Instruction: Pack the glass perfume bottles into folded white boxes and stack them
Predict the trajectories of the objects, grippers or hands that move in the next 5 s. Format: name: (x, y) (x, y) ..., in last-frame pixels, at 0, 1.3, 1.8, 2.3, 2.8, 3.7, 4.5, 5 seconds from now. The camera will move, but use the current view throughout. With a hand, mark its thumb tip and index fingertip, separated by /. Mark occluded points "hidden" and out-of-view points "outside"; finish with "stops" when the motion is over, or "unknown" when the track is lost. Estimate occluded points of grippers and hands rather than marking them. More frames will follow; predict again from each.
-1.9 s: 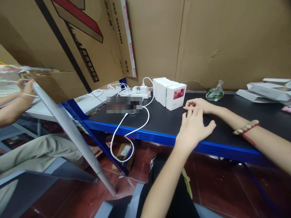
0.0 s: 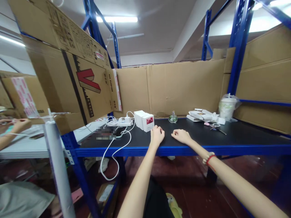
left hand: (160, 130)/(162, 132) (159, 127)/(156, 130) (160, 129)/(159, 131) (152, 129)/(153, 132) (146, 129)/(137, 125) (152, 132)/(140, 127) (151, 128)/(142, 123) (148, 127)/(141, 118)
right hand: (171, 134)/(172, 138) (170, 134)/(171, 138) (171, 135)/(173, 138) (175, 129)/(176, 132) (175, 130)/(175, 134) (174, 132)/(173, 136) stops

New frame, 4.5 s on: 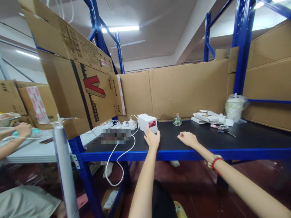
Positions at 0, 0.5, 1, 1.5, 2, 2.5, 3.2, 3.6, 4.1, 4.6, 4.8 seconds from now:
left hand: (156, 132)/(146, 127) (153, 131)/(146, 122) (150, 130)/(148, 121) (153, 130)/(155, 124) (153, 133)/(154, 139) (153, 133)/(155, 140) (152, 133)/(154, 137) (152, 134)/(152, 130) (152, 133)/(153, 132) (153, 133)/(154, 132) (155, 135)/(156, 138)
right hand: (179, 136)/(179, 141) (179, 137)/(179, 140) (179, 137)/(180, 140) (179, 136)/(179, 140) (177, 136)/(178, 138) (178, 137)/(179, 139) (178, 136)/(179, 138) (178, 136)/(179, 140) (178, 137)/(179, 139) (200, 127)/(200, 123) (217, 130)/(214, 128)

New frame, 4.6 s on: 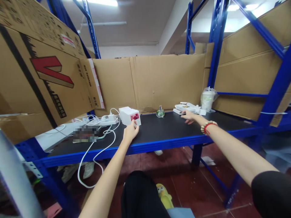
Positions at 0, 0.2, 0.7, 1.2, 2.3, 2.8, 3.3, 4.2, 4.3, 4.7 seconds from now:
white box with yellow picture: (182, 108) (182, 108) (182, 108) hidden (150, 113) (152, 117) (154, 120) (154, 122) stops
left hand: (136, 126)/(137, 125) (138, 128)/(140, 130) (149, 132)/(147, 134) (155, 126)/(153, 127) (146, 107)/(142, 103) (145, 109)/(142, 105) (147, 111)/(148, 110) (146, 113)/(147, 111) (147, 113)/(147, 110) (152, 115)/(151, 112)
right hand: (180, 117)/(181, 113) (194, 119)/(192, 117) (180, 110)/(184, 110) unknown

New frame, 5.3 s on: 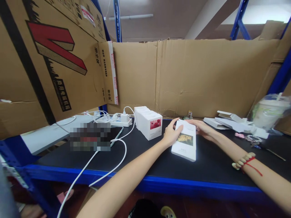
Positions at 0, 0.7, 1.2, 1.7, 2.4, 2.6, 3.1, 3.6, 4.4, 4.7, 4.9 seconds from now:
white box with yellow picture: (185, 140) (187, 143) (180, 134) (196, 127) (180, 122) (180, 121) (178, 119) stops
white folded cardboard insert: (229, 123) (229, 123) (229, 123) (229, 123) (229, 123) (229, 123) (229, 123) (226, 121) (214, 102) (188, 114) (186, 118)
left hand: (182, 126)/(179, 119) (184, 127)/(179, 119) (173, 121)/(173, 120) (183, 133)/(185, 121) (176, 121)/(170, 109) (174, 123)/(172, 109) (189, 136)/(192, 136) (190, 139)/(188, 140) (191, 128)/(184, 112) (183, 117)/(176, 110) (179, 117)/(176, 111)
right hand: (185, 122)/(181, 122) (183, 123)/(180, 124) (183, 121)/(178, 119) (189, 123)/(183, 121) (190, 121)/(186, 118) (200, 118)/(196, 117) (216, 121)/(213, 122) (215, 125)/(218, 128) (210, 105)/(215, 110) (186, 127)/(186, 130) (184, 132)/(181, 130)

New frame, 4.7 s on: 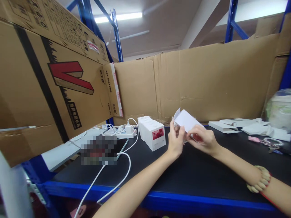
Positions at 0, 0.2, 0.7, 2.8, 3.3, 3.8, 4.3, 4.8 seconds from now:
white folded cardboard insert: (187, 123) (186, 127) (186, 135) (181, 128) (178, 145) (182, 153) (209, 115) (203, 119)
left hand: (183, 126)/(176, 118) (180, 126)/(177, 119) (172, 126)/(173, 119) unknown
right hand: (187, 136)/(188, 140) (186, 141)/(183, 140) (192, 123)/(188, 123) (181, 140)/(186, 116) (184, 145)/(177, 129) (183, 149)/(177, 132) (200, 118)/(198, 124) (199, 117)/(195, 124)

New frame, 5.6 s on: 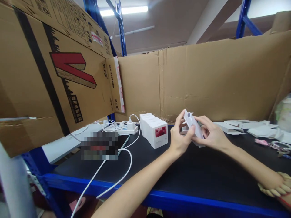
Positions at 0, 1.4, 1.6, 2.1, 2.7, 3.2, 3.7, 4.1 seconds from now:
white box with yellow picture: hidden (195, 131) (192, 131) (196, 131) (190, 132) (189, 133) (189, 130) (186, 131)
white folded cardboard insert: (194, 127) (209, 117) (208, 118) (211, 117) (191, 121) hidden hidden hidden
left hand: (195, 126)/(186, 110) (192, 139)/(193, 122) (190, 139)/(192, 126) (194, 141)/(196, 130) (188, 132)/(190, 121) (183, 128)/(186, 125) (181, 125)/(184, 121) (180, 126)/(181, 123)
right hand: (188, 136)/(188, 119) (217, 109)/(203, 115) (217, 108)/(205, 117) (201, 118)/(214, 108) (192, 127)/(190, 122) (192, 127)/(188, 126) (192, 126)/(192, 121) (197, 123)/(202, 117)

